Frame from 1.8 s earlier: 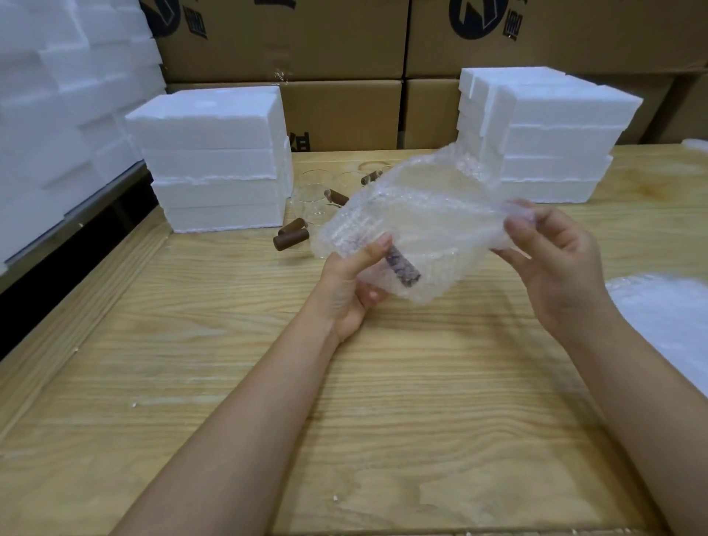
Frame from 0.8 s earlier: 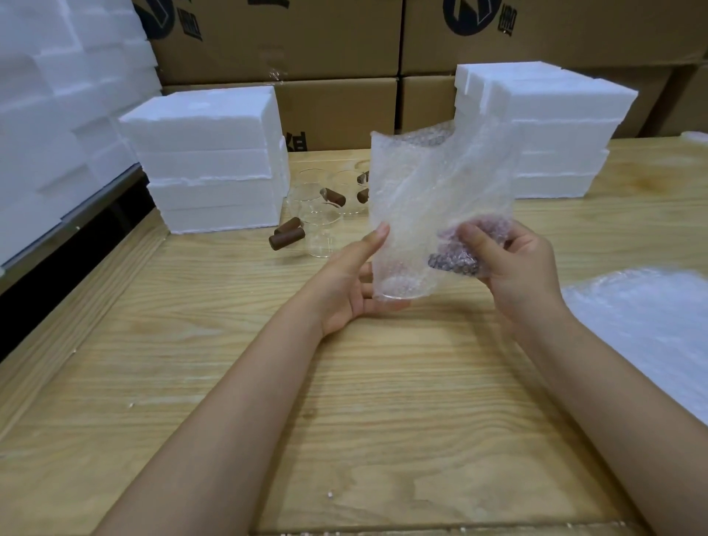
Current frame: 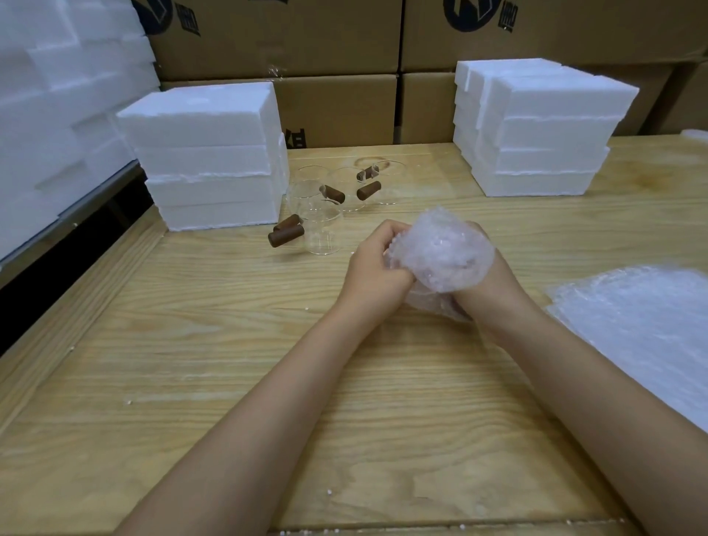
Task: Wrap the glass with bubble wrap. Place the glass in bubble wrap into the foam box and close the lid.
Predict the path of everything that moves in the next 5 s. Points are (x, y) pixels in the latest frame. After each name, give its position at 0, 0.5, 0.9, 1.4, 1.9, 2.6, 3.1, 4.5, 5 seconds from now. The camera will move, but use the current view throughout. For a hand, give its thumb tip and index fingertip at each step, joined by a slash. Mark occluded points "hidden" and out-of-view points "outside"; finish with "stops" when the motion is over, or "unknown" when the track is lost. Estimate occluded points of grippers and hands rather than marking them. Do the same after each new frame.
glass cup with wooden handle: (426, 279) (423, 281) (423, 280) (414, 269) (418, 279) (415, 261) (400, 251) (397, 240) (397, 240)
bubble wrap sheet: (438, 256) (425, 267) (426, 269) (416, 257) (422, 270) (423, 256) (408, 248) (394, 238) (394, 238)
left hand: (417, 270)/(424, 243) (415, 276)/(423, 245) (414, 277)/(425, 240) (399, 274)/(413, 223) (396, 263)/(423, 238) (422, 287)/(408, 221) (397, 244)/(381, 224) unknown
right hand: (417, 266)/(414, 250) (414, 275)/(401, 245) (429, 261)/(412, 234) (411, 267)/(415, 226) (410, 259)/(410, 243) (447, 212)/(427, 240) (438, 236)/(443, 230) unknown

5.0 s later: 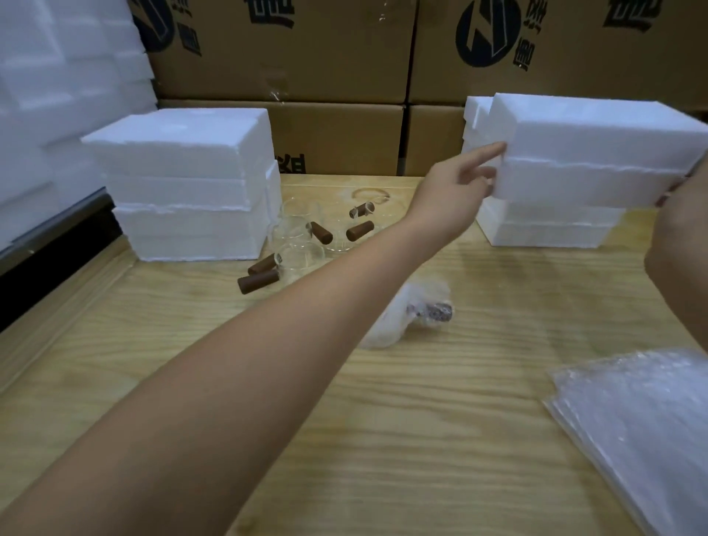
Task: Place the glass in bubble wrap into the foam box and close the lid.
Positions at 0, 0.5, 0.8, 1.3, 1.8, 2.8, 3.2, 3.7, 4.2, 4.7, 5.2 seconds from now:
glass cup with wooden handle: (396, 315) (396, 315) (396, 315) (396, 315) (396, 315) (374, 269) (360, 270) (360, 298) (355, 294) (326, 375) (323, 343)
bubble wrap sheet: (407, 309) (407, 309) (407, 309) (407, 309) (407, 309) (373, 270) (364, 270) (363, 298) (356, 293) (330, 373) (326, 339)
white foam box base: hidden (577, 273) (554, 286) (406, 388) (355, 438) stops
white foam box lid: hidden (591, 359) (558, 361) stops

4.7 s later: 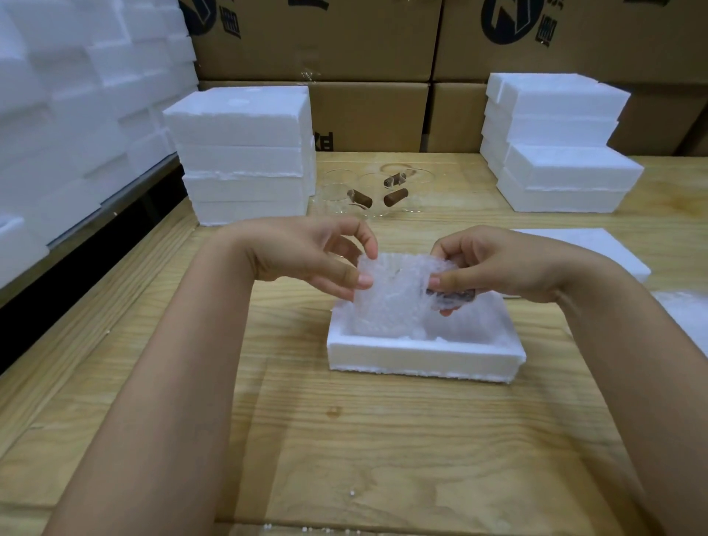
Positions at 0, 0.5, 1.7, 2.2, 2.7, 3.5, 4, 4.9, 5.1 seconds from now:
glass cup with wooden handle: (395, 295) (384, 278) (384, 277) (384, 277) hidden hidden hidden hidden hidden
bubble wrap sheet: (398, 293) (386, 275) (388, 274) (388, 274) hidden hidden hidden hidden hidden
white foam box base: (426, 340) (426, 340) (426, 340) (426, 340) (426, 340) (426, 340) (416, 328) (425, 290) (424, 292)
white foam box lid: (589, 251) (589, 251) (518, 226) (392, 157) (435, 234) (420, 271) (422, 269) (427, 242) (426, 244)
left hand: (370, 285)/(375, 263) (352, 287)/(361, 256) (348, 218)/(356, 213) (313, 168)/(332, 159) (361, 219)/(360, 197) (349, 254)/(355, 251) (349, 259)/(352, 238) (356, 284)/(359, 215) (353, 288)/(352, 210)
right hand: (430, 288)/(430, 289) (401, 280)/(418, 282) (506, 225)/(527, 247) (464, 172)/(444, 189) (508, 213)/(490, 222) (479, 246)/(463, 259) (496, 245)/(499, 251) (483, 293)/(483, 223) (487, 298)/(486, 223)

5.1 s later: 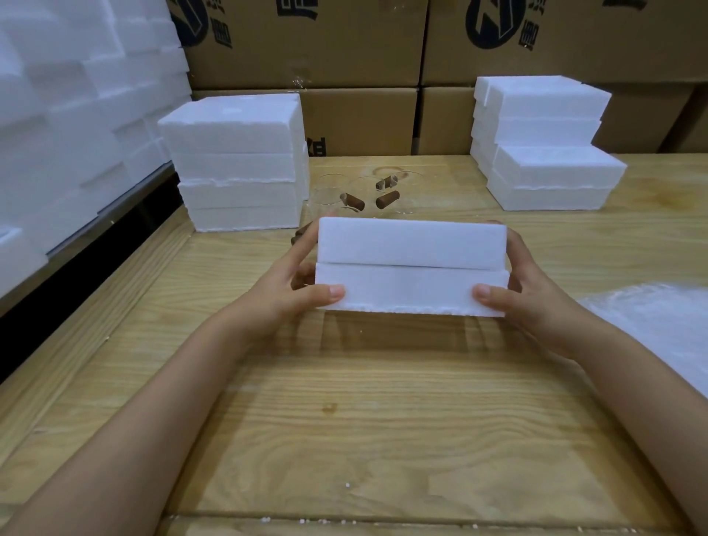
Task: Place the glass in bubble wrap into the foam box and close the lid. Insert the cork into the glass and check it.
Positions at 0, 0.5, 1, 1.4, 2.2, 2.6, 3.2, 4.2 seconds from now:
white foam box base: (412, 290) (279, 329) (186, 291) (215, 259) (226, 252) stops
white foam box lid: (412, 243) (282, 274) (184, 244) (213, 217) (223, 210) stops
glass cup with wooden handle: (338, 234) (338, 234) (338, 234) (338, 234) (337, 227) (348, 246) (375, 244) (389, 264)
left hand: (345, 288)/(342, 213) (230, 340)/(232, 240) (151, 302)/(125, 221) (180, 268)/(161, 194) (170, 225)/(90, 202) (274, 249)/(237, 188) (403, 284)/(371, 238) (419, 296)/(389, 241)
right hand: (473, 294)/(472, 223) (329, 351)/(356, 250) (237, 285)/(250, 219) (273, 251)/(274, 194) (321, 220)/(343, 221) (363, 217)/(370, 248) (417, 224)/(411, 222) (437, 238)/(426, 260)

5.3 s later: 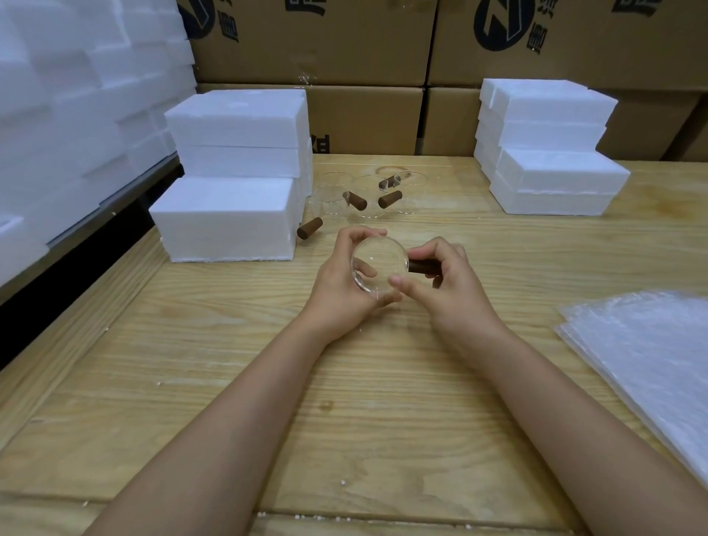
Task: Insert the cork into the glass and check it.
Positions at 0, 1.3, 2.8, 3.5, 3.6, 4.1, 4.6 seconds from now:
glass cup with wooden handle: (379, 265) (378, 260) (408, 273) (382, 253) (378, 253) (396, 263) (407, 264)
left hand: (405, 293)/(379, 236) (401, 295)/(387, 231) (408, 296)/(413, 236) (401, 285)/(388, 222) (403, 280)/(386, 221) (412, 294)/(403, 229) (405, 295)/(408, 234)
right hand: (385, 279)/(402, 260) (371, 287)/(398, 252) (418, 234)/(438, 262) (373, 282)/(405, 245) (382, 275)/(400, 243) (416, 242)/(417, 256) (380, 255)/(422, 253)

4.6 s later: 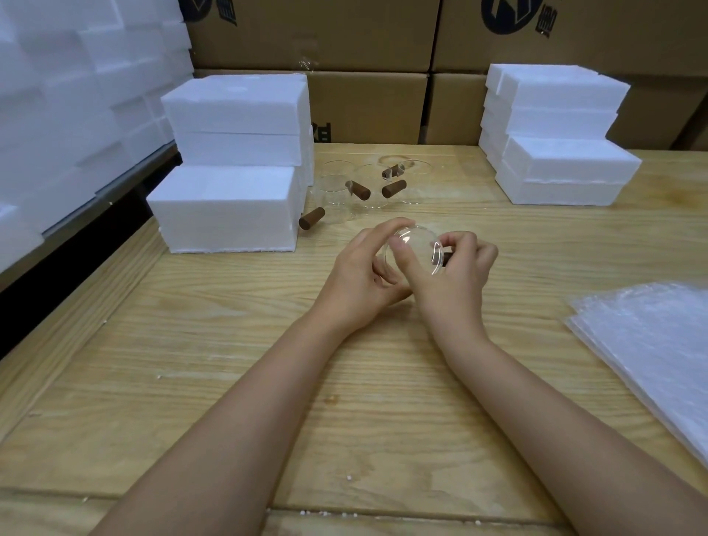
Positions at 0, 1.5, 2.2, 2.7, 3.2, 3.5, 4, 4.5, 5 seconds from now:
glass cup with wooden handle: (414, 254) (403, 247) (403, 237) (396, 234) (402, 224) (404, 223) stops
left hand: (411, 287)/(415, 223) (419, 278)/(403, 212) (422, 250)/(376, 199) (376, 231)/(396, 235) (374, 225)/(390, 210) (392, 241)/(387, 202) (404, 248)/(381, 194) (397, 240)/(380, 195) (402, 242)/(381, 193)
right hand: (385, 245)/(429, 243) (369, 262)/(426, 233) (455, 223)/(457, 227) (388, 244)/(456, 221) (388, 234)/(423, 226) (415, 225)/(416, 231) (404, 239)/(431, 218) (430, 222)/(418, 215) (425, 228)/(430, 212)

